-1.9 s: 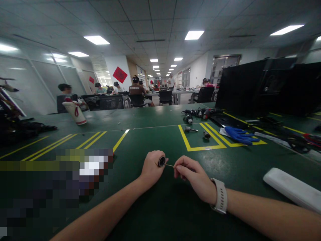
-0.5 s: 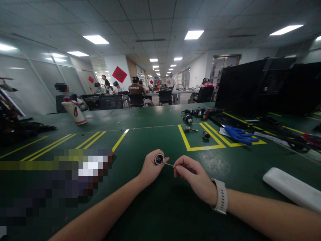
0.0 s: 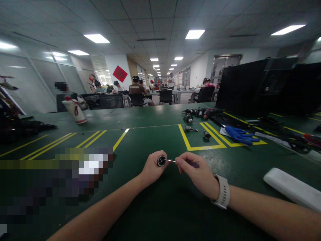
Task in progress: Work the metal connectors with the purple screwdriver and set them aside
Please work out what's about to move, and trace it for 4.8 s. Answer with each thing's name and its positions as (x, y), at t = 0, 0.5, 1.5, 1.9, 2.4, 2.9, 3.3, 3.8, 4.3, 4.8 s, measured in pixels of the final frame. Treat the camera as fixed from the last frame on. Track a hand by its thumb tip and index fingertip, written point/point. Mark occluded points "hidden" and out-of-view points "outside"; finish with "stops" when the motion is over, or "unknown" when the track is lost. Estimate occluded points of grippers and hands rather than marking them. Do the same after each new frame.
purple screwdriver: (183, 163) (183, 164) (182, 160) (184, 164) (180, 161) (182, 170) stops
right hand: (176, 159)/(178, 169) (176, 159)/(181, 171) (178, 153)/(181, 163) (176, 160)/(180, 171) (178, 153)/(179, 163) (174, 167)/(176, 176) (174, 170)/(176, 179) stops

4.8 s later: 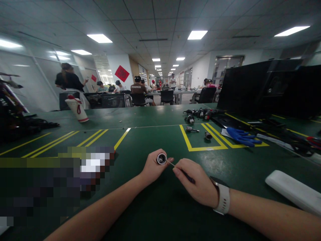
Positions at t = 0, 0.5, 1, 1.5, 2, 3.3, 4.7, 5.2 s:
purple screwdriver: (181, 171) (186, 174) (181, 160) (197, 139) (227, 127) (198, 116) (188, 151) (190, 164)
round metal connector: (161, 159) (161, 159) (173, 164) (194, 140) (223, 129) hidden (205, 133) (205, 133)
round metal connector: (190, 129) (190, 129) (190, 129) (190, 129) (190, 129) (190, 129) (176, 156) (177, 173)
left hand: (173, 161)/(166, 162) (174, 161)/(166, 162) (174, 161)/(178, 163) (168, 152)/(168, 146) (168, 154)/(170, 153) (170, 155)/(172, 156) (176, 163)/(177, 156) (170, 177)/(177, 170)
right hand: (175, 170)/(177, 178) (180, 172)/(180, 180) (174, 175)/(172, 161) (189, 144)/(189, 136) (218, 130)/(222, 126) (192, 125)/(192, 122) (178, 162)/(181, 154) (188, 178)/(184, 168)

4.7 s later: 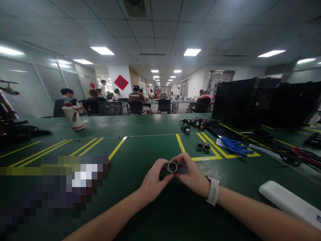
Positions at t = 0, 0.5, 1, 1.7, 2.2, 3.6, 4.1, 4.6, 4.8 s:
purple screwdriver: (184, 161) (186, 175) (182, 181) (194, 170) (190, 179) (187, 189) (185, 198) (186, 185) (184, 185)
round metal connector: (173, 167) (174, 185) (169, 178) (161, 169) (164, 173) (165, 179) (166, 181) (161, 180) (162, 179)
left hand: (172, 175)/(173, 166) (167, 189)/(174, 182) (170, 192)/(173, 190) (161, 175)/(159, 167) (163, 181)/(164, 166) (168, 180)/(167, 171) (168, 180)/(167, 173) (164, 177)/(163, 172) (164, 178)/(164, 172)
right hand: (174, 173)/(177, 164) (184, 190)/(180, 180) (181, 200)/(176, 191) (187, 170)/(181, 171) (181, 179)/(181, 189) (181, 190)/(176, 194) (179, 201)/(174, 202) (181, 181)/(179, 190) (179, 183)/(178, 193)

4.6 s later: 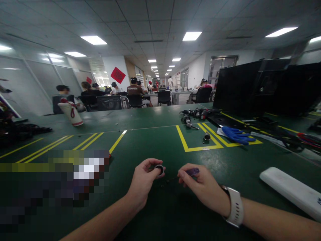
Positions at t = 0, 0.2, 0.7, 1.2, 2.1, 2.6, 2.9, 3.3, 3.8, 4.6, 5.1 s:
purple screwdriver: (185, 175) (183, 175) (186, 172) (185, 174) (186, 185) (180, 183) (186, 180) (185, 170) (183, 177) (181, 186) (182, 173)
round metal connector: (159, 171) (159, 170) (160, 167) (163, 169) (162, 171) (159, 165) (160, 165) (162, 167) (163, 168) (163, 172) (168, 178)
left hand: (162, 168)/(162, 163) (163, 168)/(163, 163) (161, 167)/(160, 161) (163, 170)/(164, 161) (164, 168)/(165, 160) (160, 167)/(160, 157) (161, 169)/(160, 157) (162, 170)/(161, 158) (164, 170)/(165, 159) (164, 169)/(168, 162) (170, 175)/(173, 169)
right hand: (179, 171)/(178, 180) (177, 173)/(176, 182) (179, 166)/(180, 176) (180, 175)/(175, 179) (179, 186)/(174, 188) (174, 183)/(172, 191) (175, 178)/(179, 189) (185, 161)/(181, 171) (177, 179)/(171, 181) (177, 190)/(170, 189) (177, 185)/(172, 180)

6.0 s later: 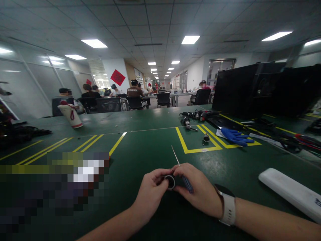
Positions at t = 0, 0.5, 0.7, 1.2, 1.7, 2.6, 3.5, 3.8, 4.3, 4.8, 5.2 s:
purple screwdriver: (183, 172) (182, 173) (182, 173) (182, 170) (207, 128) (194, 165) (192, 180) (189, 188) (185, 187) (185, 187) (183, 207)
round metal connector: (170, 182) (170, 183) (170, 182) (171, 178) (192, 145) (183, 132) stops
round metal connector: (206, 139) (206, 139) (206, 139) (206, 139) (206, 136) (183, 170) (153, 185) (156, 194) stops
left hand: (173, 179)/(176, 172) (171, 180)/(175, 174) (171, 180)/(174, 173) (172, 178)/(175, 169) (193, 148)/(193, 140) (181, 181)/(186, 158) (155, 206)/(169, 202) (153, 196)/(164, 188) (153, 204)/(163, 181) (158, 198)/(163, 179) (156, 194)/(163, 180)
right hand: (177, 187)/(174, 180) (176, 189)/(173, 181) (176, 188)/(172, 180) (176, 190)/(172, 174) (200, 131)/(200, 128) (181, 172)/(183, 162) (185, 171)/(185, 186) (178, 186)/(179, 200) (175, 179)/(178, 195) (180, 184)/(176, 197) (173, 211)/(166, 215)

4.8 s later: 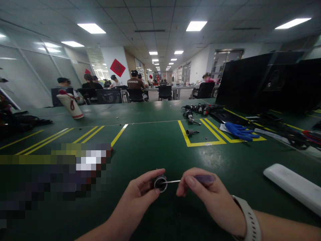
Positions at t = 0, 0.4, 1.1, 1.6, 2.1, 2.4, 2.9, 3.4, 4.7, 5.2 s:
purple screwdriver: (191, 180) (188, 200) (186, 218) (202, 182) (194, 188) (192, 184) (195, 201) (193, 206) (185, 193) (188, 194)
round metal connector: (160, 183) (161, 185) (160, 189) (159, 186) (160, 188) (161, 186) (160, 185) (160, 185) (154, 177) (155, 177)
left hand: (161, 190)/(165, 170) (159, 185)/(166, 171) (159, 186)/(170, 177) (160, 187)/(168, 174) (161, 188)/(169, 173) (162, 187)/(167, 171) (162, 188)/(167, 170) (163, 190)/(166, 171) (157, 177)/(158, 162) (155, 179)/(158, 164)
right hand: (185, 177)/(181, 189) (177, 203)/(171, 207) (174, 218)/(166, 221) (188, 181)/(193, 202) (180, 188)/(187, 207) (178, 181)/(184, 199) (188, 203)/(181, 213) (186, 207)/(182, 218) (172, 192)/(177, 214) (183, 191)/(175, 206)

